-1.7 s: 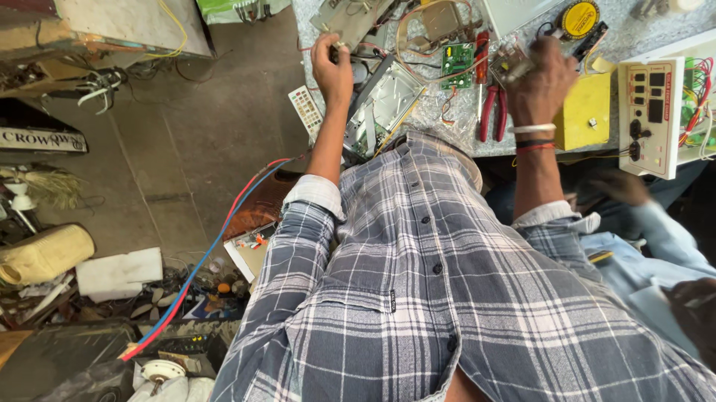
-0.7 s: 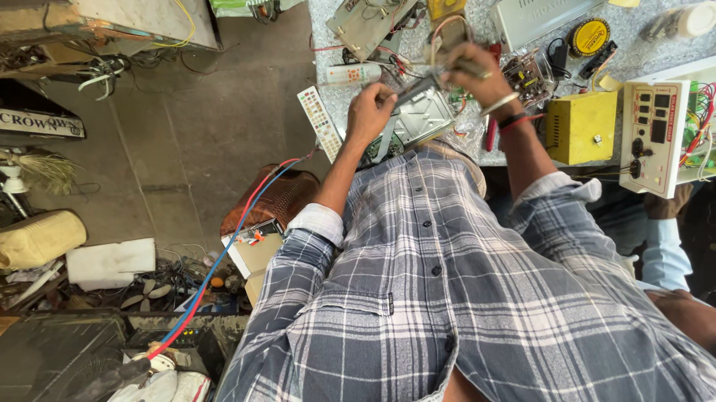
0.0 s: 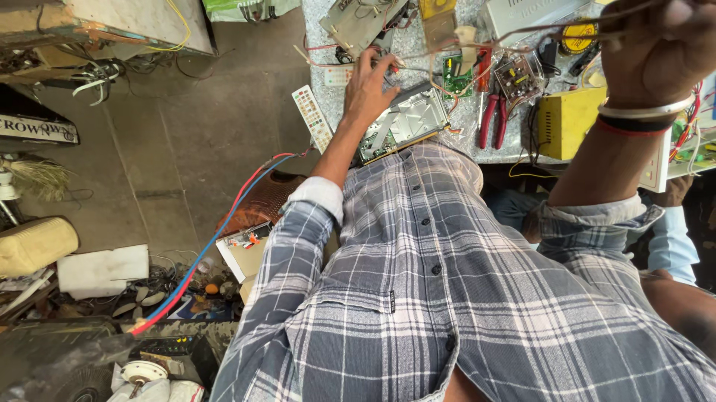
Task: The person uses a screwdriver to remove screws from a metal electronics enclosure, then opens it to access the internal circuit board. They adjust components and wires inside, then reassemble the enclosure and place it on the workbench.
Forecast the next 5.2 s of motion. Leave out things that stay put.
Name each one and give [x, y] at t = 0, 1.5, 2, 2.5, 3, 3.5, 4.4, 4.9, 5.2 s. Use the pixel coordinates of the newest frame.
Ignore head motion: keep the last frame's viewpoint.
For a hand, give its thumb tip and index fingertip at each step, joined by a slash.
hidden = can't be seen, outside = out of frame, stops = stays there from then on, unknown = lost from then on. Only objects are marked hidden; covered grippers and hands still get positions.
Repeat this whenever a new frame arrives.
open metal electronics enclosure: [403, 123] [403, 123] [403, 123] [403, 123] [403, 123] [403, 123] [403, 123] [403, 123] [403, 151]
olive-handled screwdriver: hidden [450, 130] [461, 172] [442, 213] [458, 204] [454, 210] [458, 204] [461, 197] [481, 144]
copper-colored speaker wire: [503, 42] [374, 99] [390, 143] [419, 205] [425, 176] [423, 188] [433, 185] [429, 177] [387, 73]
left hand: [397, 87]/[391, 63] [323, 66]/[335, 70] [344, 110]/[352, 111] [425, 203]/[424, 187] [407, 166]/[401, 168] [415, 189]/[419, 185] [422, 190]/[419, 194] [416, 174]/[414, 181] [392, 138]/[369, 105]
right hand: [680, 13]/[670, 24] [429, 128]/[427, 119] [443, 164]/[441, 159] [425, 207]/[424, 198] [441, 194]/[443, 186] [437, 200]/[439, 193] [446, 192]/[447, 180] [450, 182]/[445, 179] [459, 156]/[458, 161]

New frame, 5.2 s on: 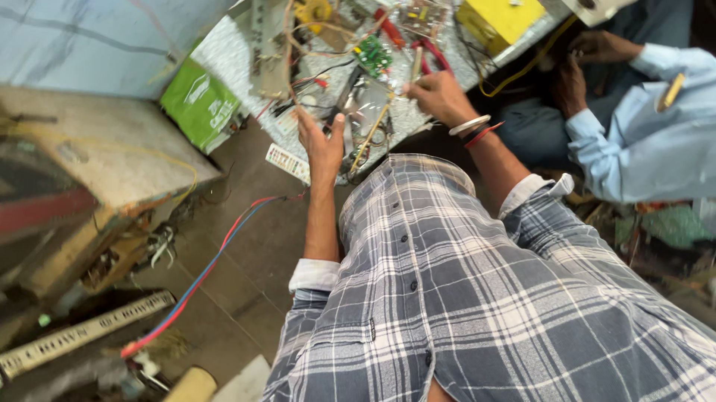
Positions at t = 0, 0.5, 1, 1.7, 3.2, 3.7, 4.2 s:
open metal electronics enclosure: [364, 123] [364, 115] [336, 117] stops
left hand: [338, 115]/[301, 103] [362, 174]/[355, 168] [313, 248]/[315, 243] [112, 323]/[120, 316] unknown
right hand: [406, 88]/[412, 95] [390, 109]/[388, 110] [335, 256]/[333, 251] [112, 271]/[131, 265] outside outside outside

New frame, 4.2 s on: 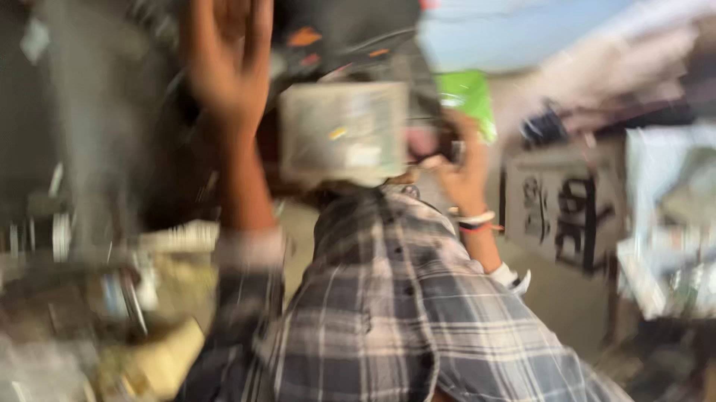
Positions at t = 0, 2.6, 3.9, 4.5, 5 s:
left hand: outside [531, 219]/[539, 204] [647, 387]/[651, 373] outside outside
right hand: [419, 156]/[451, 111] outside [623, 363]/[626, 357] outside outside

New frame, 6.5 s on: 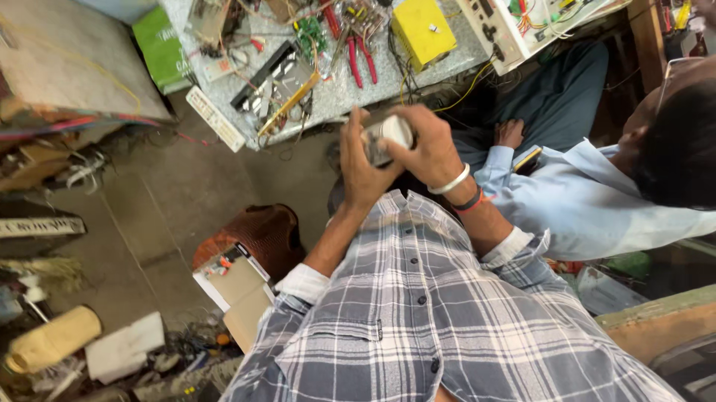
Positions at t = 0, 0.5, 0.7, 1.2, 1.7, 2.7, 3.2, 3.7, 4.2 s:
clear plastic jar of components: [378, 142] [369, 114] [341, 118] [341, 86] [351, 86] [357, 98] [354, 102] [362, 93] [357, 73]
white jar lid: [397, 134] [465, 77] [413, 96] hidden hidden hidden [387, 140] [374, 133] [347, 103]
left hand: [405, 149]/[361, 111] [322, 129]/[369, 101] [285, 119]/[349, 85] [284, 86]/[333, 49] [310, 110]/[331, 43] [299, 100]/[344, 61] [283, 89]/[346, 65] [301, 94]/[355, 62] [318, 100]/[316, 37]
right hand: [382, 143]/[392, 110] [406, 112]/[434, 60] [362, 108]/[392, 71] [356, 92]/[358, 72] [344, 89]/[334, 61] [350, 92]/[349, 86] [363, 91]/[366, 92] [347, 107]/[345, 92] [329, 86]/[338, 62]

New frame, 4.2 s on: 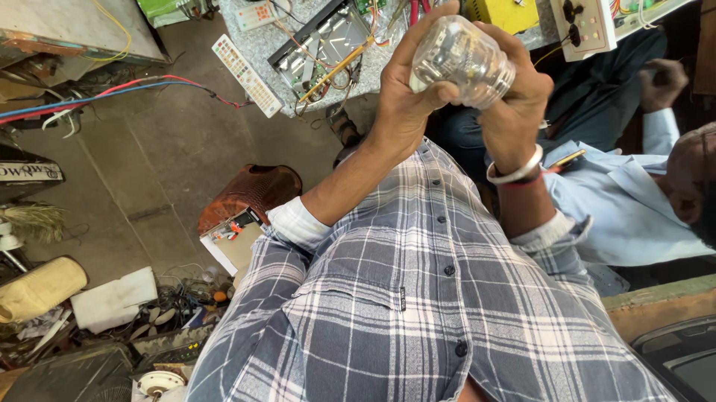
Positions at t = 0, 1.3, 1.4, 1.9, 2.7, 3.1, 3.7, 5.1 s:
clear plastic jar of components: [462, 61] [452, 59] [444, 58] [438, 64] [439, 66] [443, 71] [438, 74] [442, 77]
white jar lid: [417, 83] [412, 76] [409, 81] [405, 83] [423, 103] [424, 107] [421, 112] [424, 116]
left hand: [447, 101]/[443, 20] [440, 87]/[438, 15] [437, 85]/[433, 17] [435, 87]/[423, 25] [408, 69]/[431, 61] [408, 69]/[437, 66] [398, 67]/[439, 66] [399, 71]/[444, 73]
right hand: [457, 84]/[466, 55] [439, 81]/[443, 52] [439, 83]/[440, 54] [431, 84]/[442, 47] [453, 81]/[453, 69] [460, 88]/[464, 78] [460, 100]/[461, 92] [470, 105]/[470, 101]

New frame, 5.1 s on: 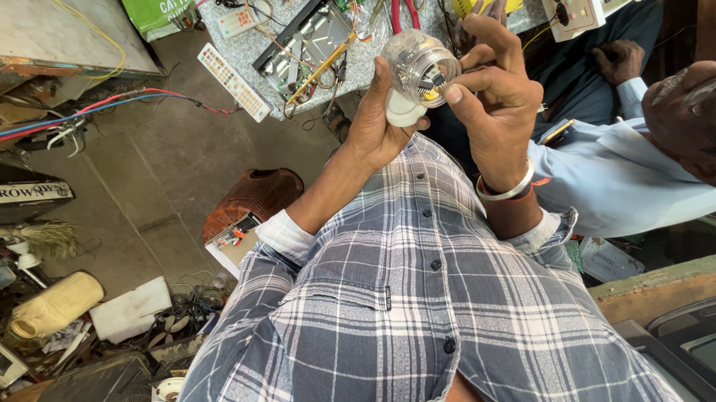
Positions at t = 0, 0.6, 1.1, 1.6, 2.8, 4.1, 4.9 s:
clear plastic jar of components: [420, 67] [426, 70] [430, 66] [425, 68] [424, 80] [410, 71] [426, 95]
white jar lid: [404, 108] [403, 108] [405, 108] [409, 109] [405, 119] [394, 106] [377, 64]
left hand: [373, 64]/[422, 62] [396, 94]/[405, 18] [404, 87]/[415, 28] [387, 69]/[422, 62] [383, 72]/[433, 56] [379, 59]/[416, 62] [386, 78]/[383, 30]
right hand: [445, 93]/[446, 89] [425, 98]/[441, 67] [456, 75]/[448, 59] [448, 73]/[449, 67] [497, 147]/[513, 138] [454, 88]/[465, 52] [405, 117]/[423, 75]

